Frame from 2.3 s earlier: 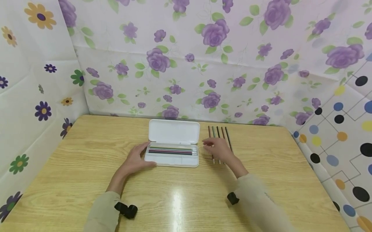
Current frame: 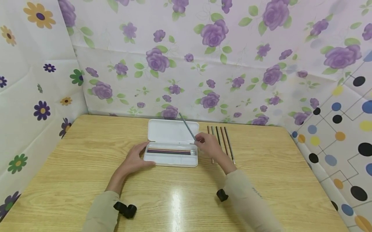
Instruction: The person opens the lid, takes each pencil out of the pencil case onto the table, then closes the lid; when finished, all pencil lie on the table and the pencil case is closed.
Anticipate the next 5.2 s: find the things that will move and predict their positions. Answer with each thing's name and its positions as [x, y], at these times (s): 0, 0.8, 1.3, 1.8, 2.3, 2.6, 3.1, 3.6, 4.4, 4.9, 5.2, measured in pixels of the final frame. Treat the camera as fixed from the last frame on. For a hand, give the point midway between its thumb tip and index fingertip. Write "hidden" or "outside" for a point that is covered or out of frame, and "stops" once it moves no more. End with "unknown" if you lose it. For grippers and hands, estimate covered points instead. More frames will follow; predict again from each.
teal pencil: [191, 132] [219, 133] [235, 139] [236, 145] stops
right hand: [192, 141] [218, 137] [232, 144] [233, 149] [233, 148] [232, 143] [210, 143] [186, 148] [180, 150] stops

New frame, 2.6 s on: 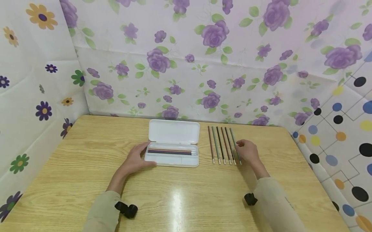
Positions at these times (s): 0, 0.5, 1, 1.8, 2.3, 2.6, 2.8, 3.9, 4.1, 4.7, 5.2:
yellow pencil: [172, 150] [172, 150] [172, 150] [172, 150] [171, 151] [170, 152] [170, 152] [170, 151] [173, 147] [189, 138] [208, 135]
right hand: [233, 144] [211, 143] [187, 148] [181, 150] [180, 152] [179, 152] [179, 152] [178, 151] [179, 149] [191, 142] [207, 139]

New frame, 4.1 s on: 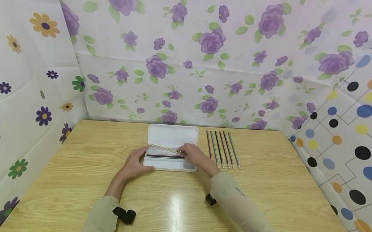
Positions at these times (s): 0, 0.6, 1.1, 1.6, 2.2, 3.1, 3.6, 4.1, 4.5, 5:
yellow pencil: [172, 151] [188, 142] [206, 138] [224, 139] [238, 144] [238, 150] stops
right hand: [177, 153] [190, 146] [205, 143] [222, 142] [236, 149] [236, 153] [236, 151] [215, 144] [188, 150] [176, 152]

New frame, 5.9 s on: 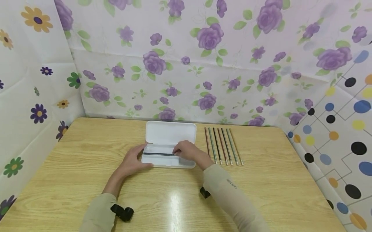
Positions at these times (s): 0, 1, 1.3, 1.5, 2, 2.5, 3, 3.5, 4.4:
dark blue pencil: [167, 154] [170, 144] [177, 138] [184, 137] [201, 140] [224, 136] [239, 139] [242, 144] [240, 146]
right hand: [172, 153] [174, 147] [180, 143] [186, 141] [202, 143] [222, 140] [236, 141] [239, 146] [237, 146]

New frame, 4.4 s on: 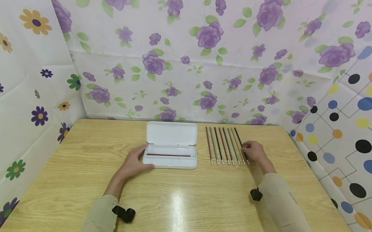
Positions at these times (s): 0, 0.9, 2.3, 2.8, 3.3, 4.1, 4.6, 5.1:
red pencil: [170, 155] [170, 155] [169, 154] [169, 154] [170, 148] [193, 131] [218, 132] [240, 133]
right hand: [239, 146] [210, 144] [173, 153] [173, 154] [174, 149] [193, 135] [216, 136] [238, 136]

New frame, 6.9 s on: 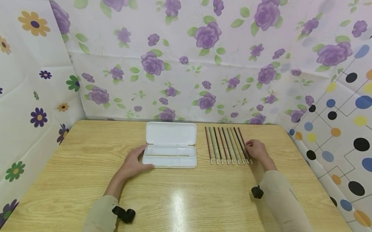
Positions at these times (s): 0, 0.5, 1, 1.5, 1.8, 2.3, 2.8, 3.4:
yellow pencil: [168, 155] [168, 155] [168, 155] [168, 155] [168, 155] [168, 155] [170, 149] [186, 133]
right hand: [242, 144] [229, 137] [198, 145] [179, 153] [177, 154] [178, 155] [178, 151] [190, 140]

